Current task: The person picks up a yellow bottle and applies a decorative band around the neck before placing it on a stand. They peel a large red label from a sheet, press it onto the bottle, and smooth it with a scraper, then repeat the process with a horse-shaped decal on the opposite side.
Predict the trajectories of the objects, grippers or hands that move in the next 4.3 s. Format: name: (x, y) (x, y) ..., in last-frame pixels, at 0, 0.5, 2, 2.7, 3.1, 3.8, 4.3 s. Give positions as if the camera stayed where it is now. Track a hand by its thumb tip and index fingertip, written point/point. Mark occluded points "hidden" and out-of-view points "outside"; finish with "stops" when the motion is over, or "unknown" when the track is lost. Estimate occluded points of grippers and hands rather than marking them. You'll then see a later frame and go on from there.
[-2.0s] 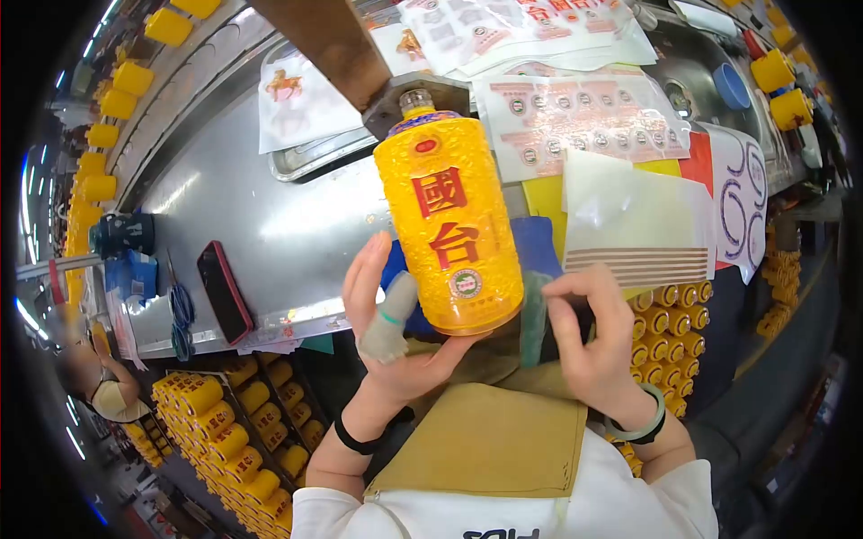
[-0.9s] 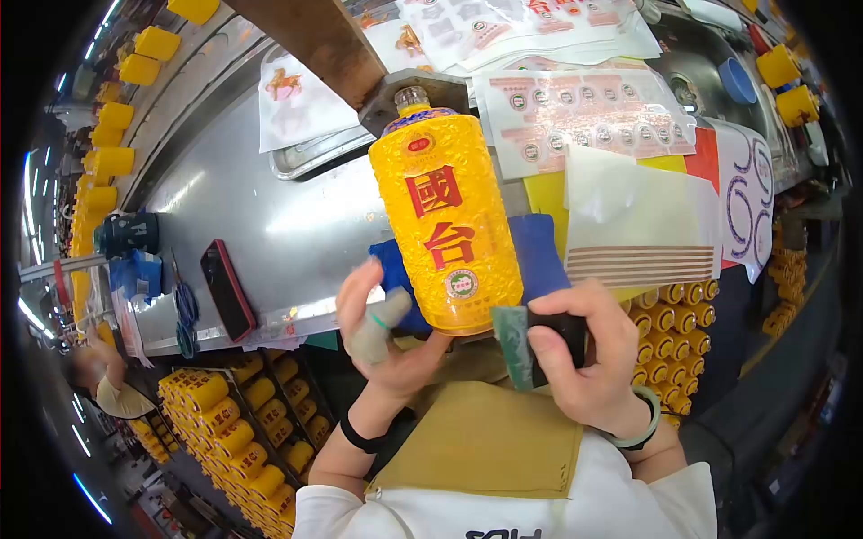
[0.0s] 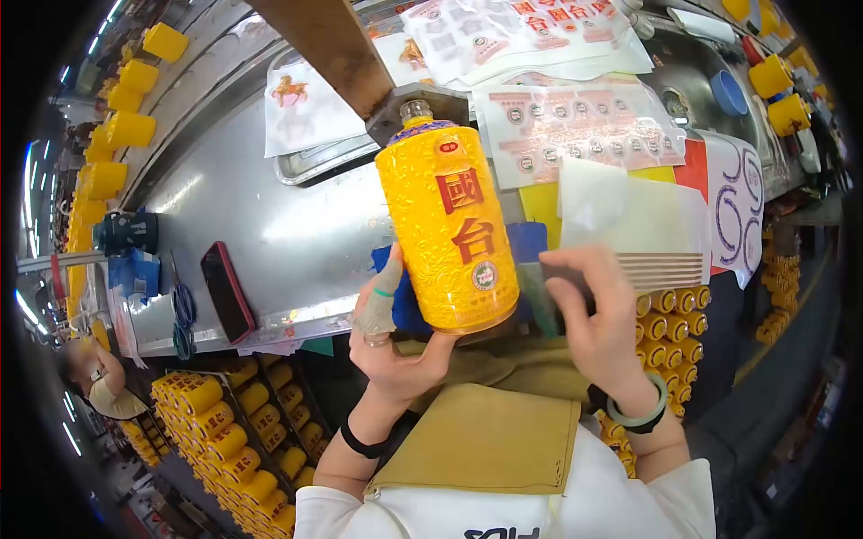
green and black scraper: (553, 296) (437, 198) (596, 149) (585, 172) (586, 211) (526, 334) (506, 343)
horse decal: (289, 92) (289, 92) (289, 92) (289, 92) (318, 102) (326, 119) (335, 137)
left hand: (455, 314)/(397, 256) (449, 320)/(395, 262) (510, 320)/(434, 232) (343, 132)/(301, 110) (372, 140)/(336, 114) (343, 171)/(343, 150) (333, 160)/(315, 121)
right hand: (553, 279)/(552, 259) (489, 208)/(461, 191) (619, 127)/(601, 100) (543, 158)/(535, 147) (550, 195)/(540, 181) (484, 349)/(465, 270) (491, 321)/(446, 275)

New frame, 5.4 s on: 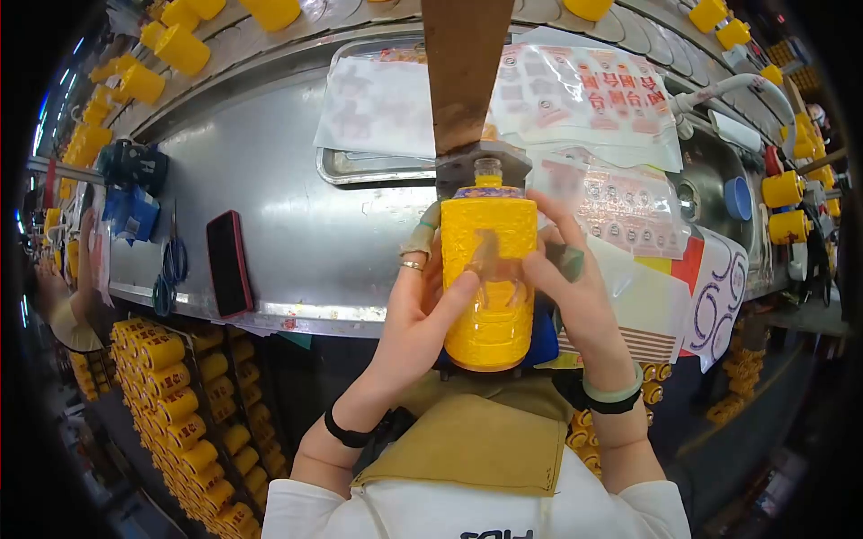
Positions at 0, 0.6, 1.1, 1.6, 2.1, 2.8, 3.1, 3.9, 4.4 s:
horse decal: (496, 268) (488, 269) (489, 268) (478, 265) (477, 264) (480, 265) (485, 265) (496, 266) (500, 266)
left hand: (471, 276)/(443, 211) (470, 275)/(448, 211) (477, 300)/(447, 219) (486, 305)/(447, 221) (488, 305)/(448, 221) (488, 306)/(449, 223) (488, 305)/(451, 224) (497, 284)/(456, 213) (477, 269)/(450, 213)

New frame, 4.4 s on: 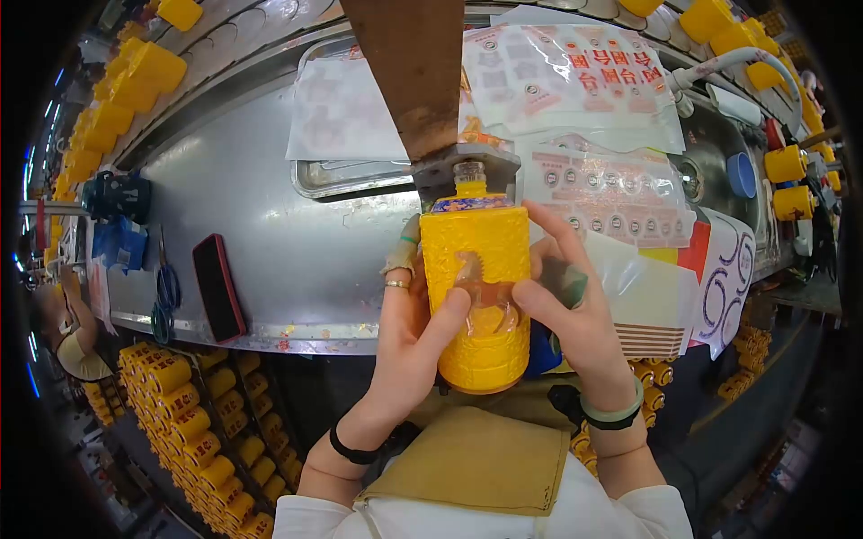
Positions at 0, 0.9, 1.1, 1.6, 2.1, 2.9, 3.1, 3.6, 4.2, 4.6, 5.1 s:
green and black scraper: (564, 284) (570, 281) (565, 282) (520, 283) (450, 284) (492, 383) (502, 329) (560, 266) (570, 276) (526, 304) (531, 274)
horse decal: (485, 292) (486, 293) (484, 293) (486, 292) (486, 293) (485, 293) (482, 289) (480, 293) (468, 295) (458, 291) (507, 296)
left hand: (463, 292)/(431, 226) (461, 291)/(432, 226) (461, 290)/(427, 222) (465, 293)/(424, 218) (488, 307)/(423, 220) (365, 303)/(392, 233) (369, 336)/(394, 243) (515, 367)/(443, 276) (503, 359)/(507, 293) (498, 359)/(434, 276) (502, 369)/(440, 290)
right hand: (504, 295)/(524, 211) (534, 267)/(528, 211) (512, 285)/(524, 211) (519, 286)/(528, 209) (493, 267)/(438, 228) (503, 418)/(477, 426) (509, 379)/(476, 383) (574, 256)/(572, 229) (583, 262)/(578, 233) (537, 291)/(536, 261) (545, 272)/(527, 212)

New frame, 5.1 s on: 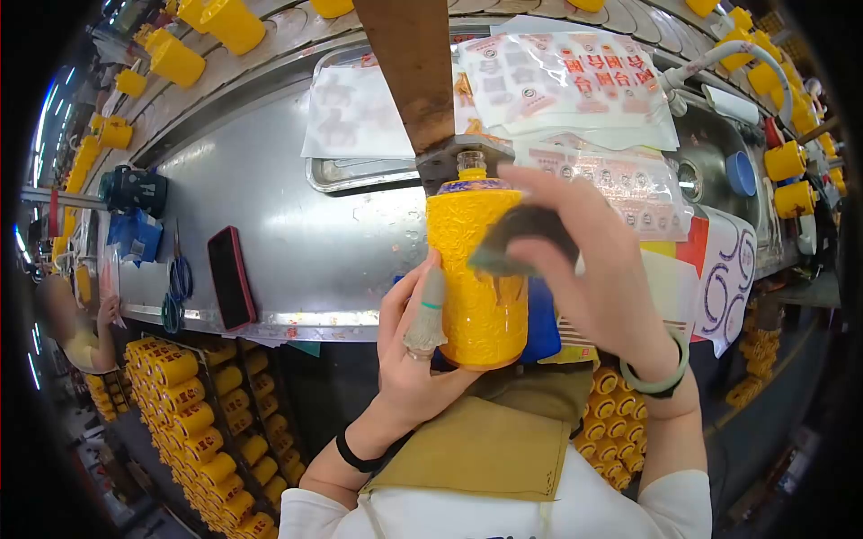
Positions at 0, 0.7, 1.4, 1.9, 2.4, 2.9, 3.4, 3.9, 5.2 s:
green and black scraper: (519, 243) (481, 302) (513, 318) (487, 291) (520, 352) (679, 235) (667, 259) (646, 297) (548, 324)
horse decal: (502, 274) (482, 264) (471, 270) (479, 262) stops
left hand: (499, 349)/(438, 263) (493, 349)/(422, 264) (476, 344)/(424, 262) (490, 349)/(423, 263) (495, 354)/(427, 261) (505, 347)/(490, 266) (503, 345)/(477, 265) (501, 342)/(447, 267) (468, 320)/(433, 241)
right hand: (534, 243)/(511, 184) (505, 333)/(485, 343) (525, 344)/(510, 358) (502, 289)/(485, 259) (539, 352)/(533, 338) (660, 218)/(672, 222) (674, 161)/(673, 154) (611, 271)/(617, 268) (494, 328)/(524, 306)

